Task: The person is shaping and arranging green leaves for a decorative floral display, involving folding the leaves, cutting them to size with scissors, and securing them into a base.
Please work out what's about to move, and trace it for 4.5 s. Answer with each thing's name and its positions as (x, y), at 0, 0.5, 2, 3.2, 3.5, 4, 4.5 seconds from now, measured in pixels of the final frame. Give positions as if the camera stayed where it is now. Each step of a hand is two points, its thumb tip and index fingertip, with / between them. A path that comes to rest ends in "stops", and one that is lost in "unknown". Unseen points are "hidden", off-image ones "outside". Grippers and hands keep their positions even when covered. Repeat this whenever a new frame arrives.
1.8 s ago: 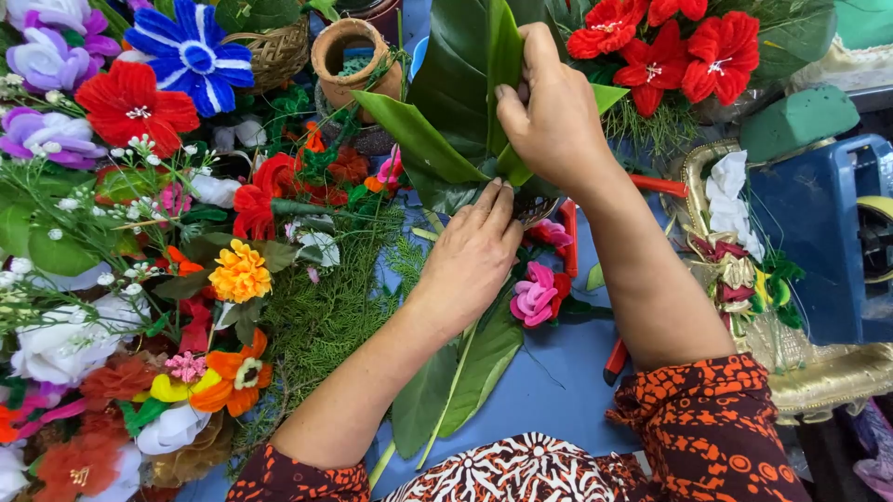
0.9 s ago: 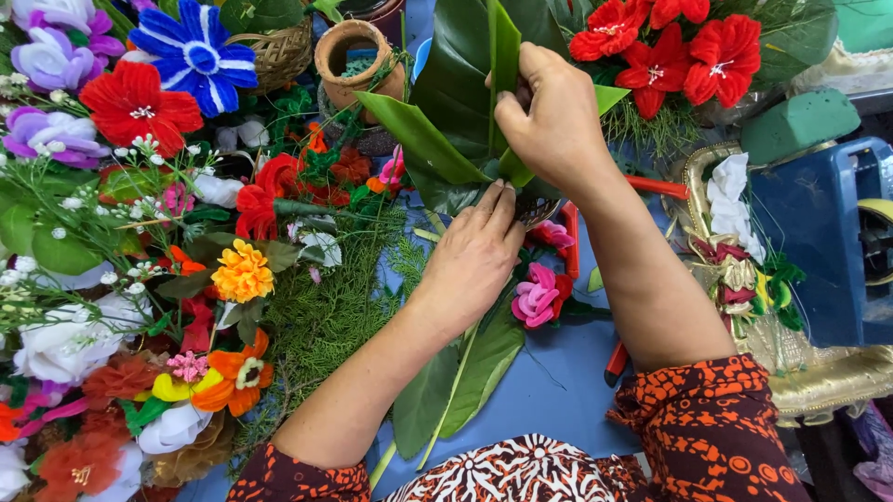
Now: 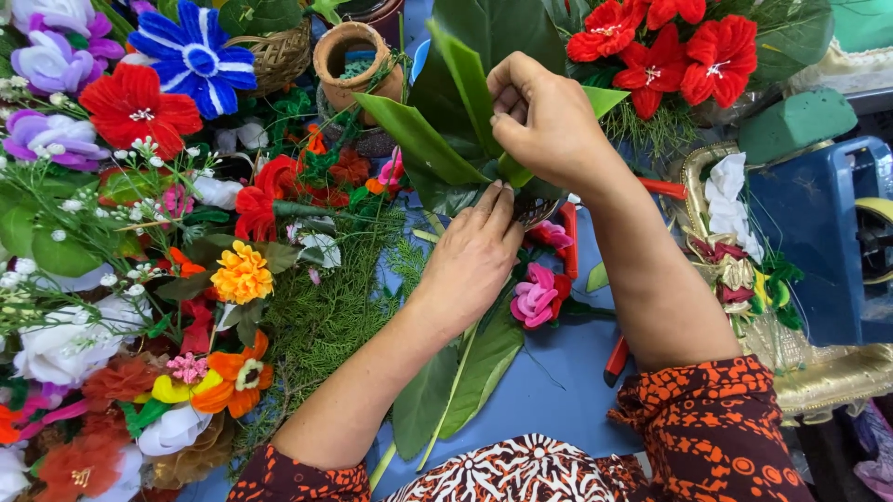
narrow folded green leaf: (470, 86) (481, 71) (494, 76) (470, 85) (460, 79) (452, 82) (485, 78)
left hand: (509, 254)/(512, 228) (527, 252)/(514, 221) (512, 224)/(503, 196) (516, 225)/(503, 200) (515, 225)/(503, 201) (509, 226)/(503, 203) (506, 226)/(504, 200)
right hand: (506, 120)/(494, 100) (510, 117)/(516, 117) (498, 109)/(522, 114) (484, 119)/(495, 104) (462, 119)/(491, 109) (459, 125)/(486, 112) (491, 114)/(507, 99)

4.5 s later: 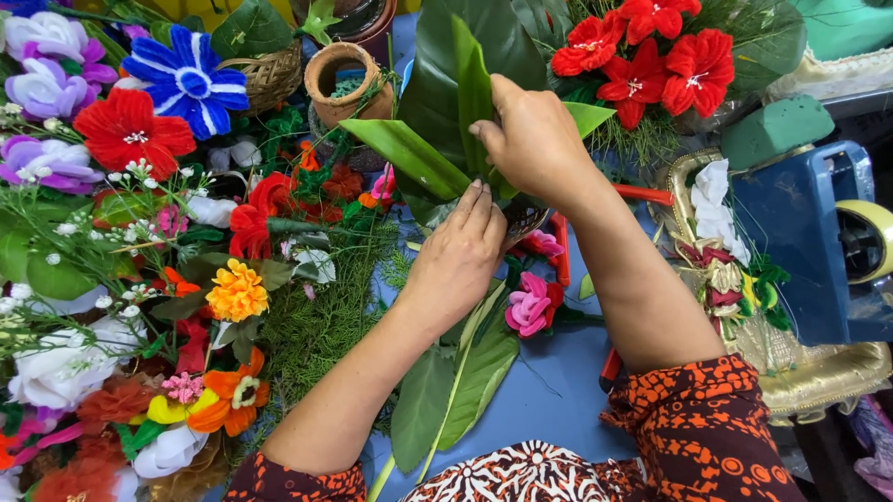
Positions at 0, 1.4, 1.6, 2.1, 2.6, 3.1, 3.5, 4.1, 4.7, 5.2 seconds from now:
narrow folded green leaf: (473, 95) (492, 89) (487, 92) (478, 96) (475, 96) (480, 129) stops
left hand: (499, 237)/(496, 211) (500, 236)/(495, 210) (498, 236)/(497, 210) (494, 240)/(498, 213) (489, 240)/(497, 213) (505, 236)/(496, 205) (512, 241)/(497, 204) (437, 261)/(425, 226) (434, 252)/(427, 221) (396, 372)/(395, 341)
right hand: (481, 128)/(495, 114) (488, 127)/(498, 119) (488, 128)/(484, 116) (483, 135)/(491, 125) (478, 132)/(495, 109) (519, 108)/(535, 105) (588, 117)/(596, 112) (567, 205)/(571, 196) (562, 207)/(566, 198) (597, 201)/(597, 197)

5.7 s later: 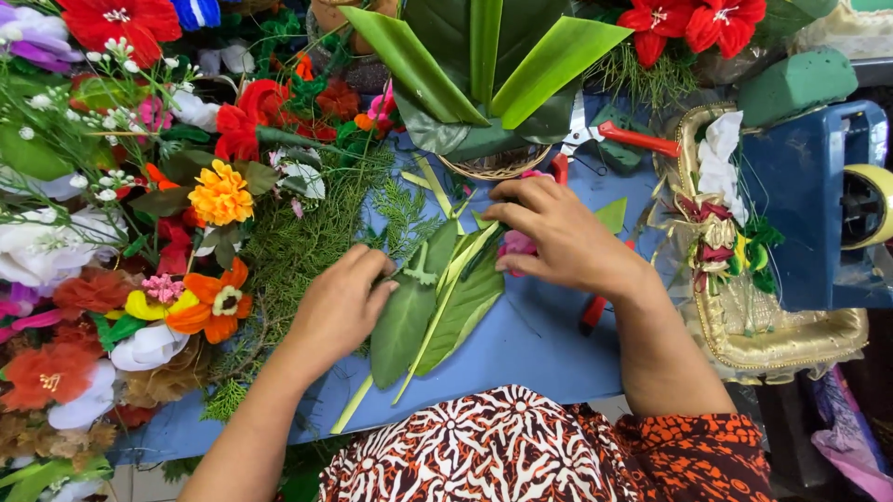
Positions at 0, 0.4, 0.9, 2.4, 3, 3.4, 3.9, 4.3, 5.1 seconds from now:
serrated gray-green leaf: (402, 321) (390, 272) (398, 232) (382, 225) (371, 214) (379, 217) (383, 216) (386, 220) (408, 238)
large pink and red flower sprig: (518, 251) (518, 251) (518, 251) (538, 250) (608, 191) (593, 184) stops
small pink and red flower sprig: (533, 177) (533, 177) hidden (516, 191) (602, 138) (587, 138) stops
left hand: (393, 290)/(388, 276) (357, 247)/(356, 240) (352, 240)/(363, 234) (367, 237)/(379, 201) (359, 231)/(368, 188) (372, 243)/(376, 179) (372, 244)/(388, 199) (370, 243)/(390, 204) (384, 255)/(408, 226)
right hand: (490, 263)/(487, 213) (524, 232)/(517, 210) (512, 217)/(503, 202) (530, 234)/(519, 210) (638, 168)/(610, 166) (590, 160)/(604, 156) (499, 253)/(493, 240) (495, 242)/(496, 237) (495, 232)/(480, 226)

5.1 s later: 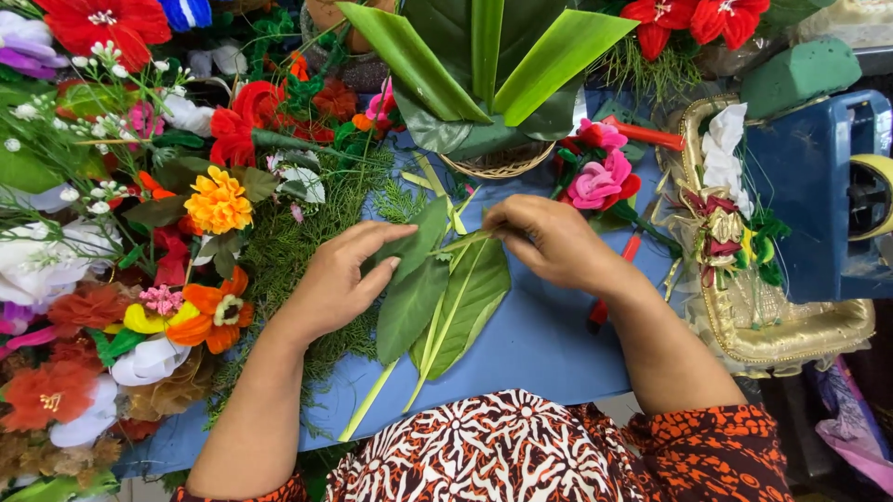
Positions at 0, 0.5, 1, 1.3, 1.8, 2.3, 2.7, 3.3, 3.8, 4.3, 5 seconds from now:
serrated gray-green leaf: (413, 241) (373, 220) (363, 220) (365, 221) (363, 219) (340, 215) (334, 202) (346, 211) (340, 207) (364, 206) (357, 206)
large pink and red flower sprig: (601, 183) (601, 183) (601, 183) (601, 183) (601, 183) (601, 183) (601, 183) (518, 262) (501, 289) stops
small pink and red flower sprig: (599, 137) (599, 137) (599, 137) (599, 137) (599, 137) (599, 137) (599, 137) (599, 137) (599, 137) (587, 131) (587, 161)
pale green leaf offcut: (469, 240) (462, 239) (455, 241) (494, 229) stops
left hand: (389, 260)/(413, 229) (363, 240)/(363, 170) (350, 231)/(331, 165) (351, 238)/(338, 174) (349, 236)/(336, 170) (351, 226)/(357, 220) (340, 220)/(348, 202) (358, 227)/(370, 214) (348, 222)/(367, 207) (372, 241)/(378, 219) (371, 234)/(377, 214)
right hand: (502, 232)/(486, 227) (509, 228)/(493, 223) (490, 242)/(475, 233) (450, 265)/(426, 241) (459, 269)/(438, 237) (480, 278)/(486, 269) (618, 228)/(630, 224) (561, 274)/(547, 246) (577, 187)/(563, 156) (567, 169)/(559, 180) (533, 201)/(533, 205)

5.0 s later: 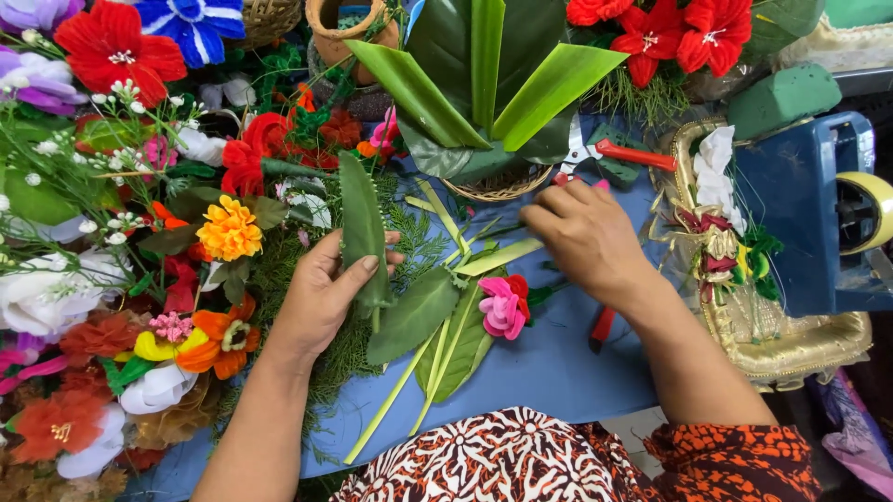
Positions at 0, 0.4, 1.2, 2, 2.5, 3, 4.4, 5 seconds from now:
serrated gray-green leaf: (363, 230) (345, 222) (351, 223) (362, 218) (366, 219) (361, 222) (401, 215) (393, 223)
small pink and red flower sprig: (583, 183) (471, 234) stops
red-handled scissors: (586, 153) (586, 153) (586, 153) (603, 166) (650, 167) (686, 152) (478, 265) (474, 273)
left hand: (377, 257)/(382, 238) (360, 252)/(364, 231) (365, 248)/(371, 226) (374, 259)/(373, 218) (378, 258)/(384, 223) (377, 254)/(382, 228) (420, 242)/(414, 239) (416, 250)/(405, 250)
right hand: (532, 222)/(532, 225) (532, 205)/(547, 196) (541, 218)/(609, 140) (591, 200)/(635, 165) (658, 205)/(670, 161) (668, 195)/(696, 124) (483, 298)/(476, 242) (479, 303)/(472, 248)

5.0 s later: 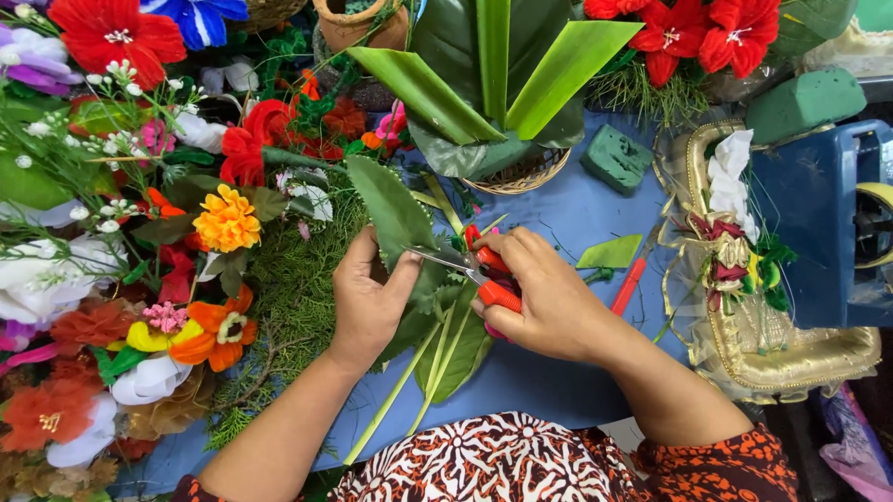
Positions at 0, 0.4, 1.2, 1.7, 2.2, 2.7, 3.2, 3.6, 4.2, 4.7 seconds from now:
serrated gray-green leaf: (396, 220) (396, 220) (419, 229) (418, 225) (427, 232) (426, 225) (428, 228) (423, 233) (430, 242) (424, 247)
red-handled scissors: (479, 275) (481, 273) (481, 272) (482, 269) (481, 275) (480, 273) (480, 273) (489, 263) (519, 243) (532, 235)
left hand: (419, 249)/(408, 249) (418, 243)/(410, 246) (431, 258)/(427, 254) (416, 250)/(417, 252) (428, 254)/(432, 262) (414, 247)/(422, 260) (427, 250)/(432, 266) (422, 246)/(431, 254) (438, 252)/(424, 258) (429, 247)/(420, 218)
right hand: (482, 306)/(477, 248) (484, 303)/(481, 249) (483, 301)/(480, 248) (482, 294)/(479, 248) (478, 301)/(475, 250) (477, 301)/(477, 254) (481, 298)/(480, 257) (481, 287)/(479, 243) (512, 271)/(512, 219) (535, 263)/(539, 212)

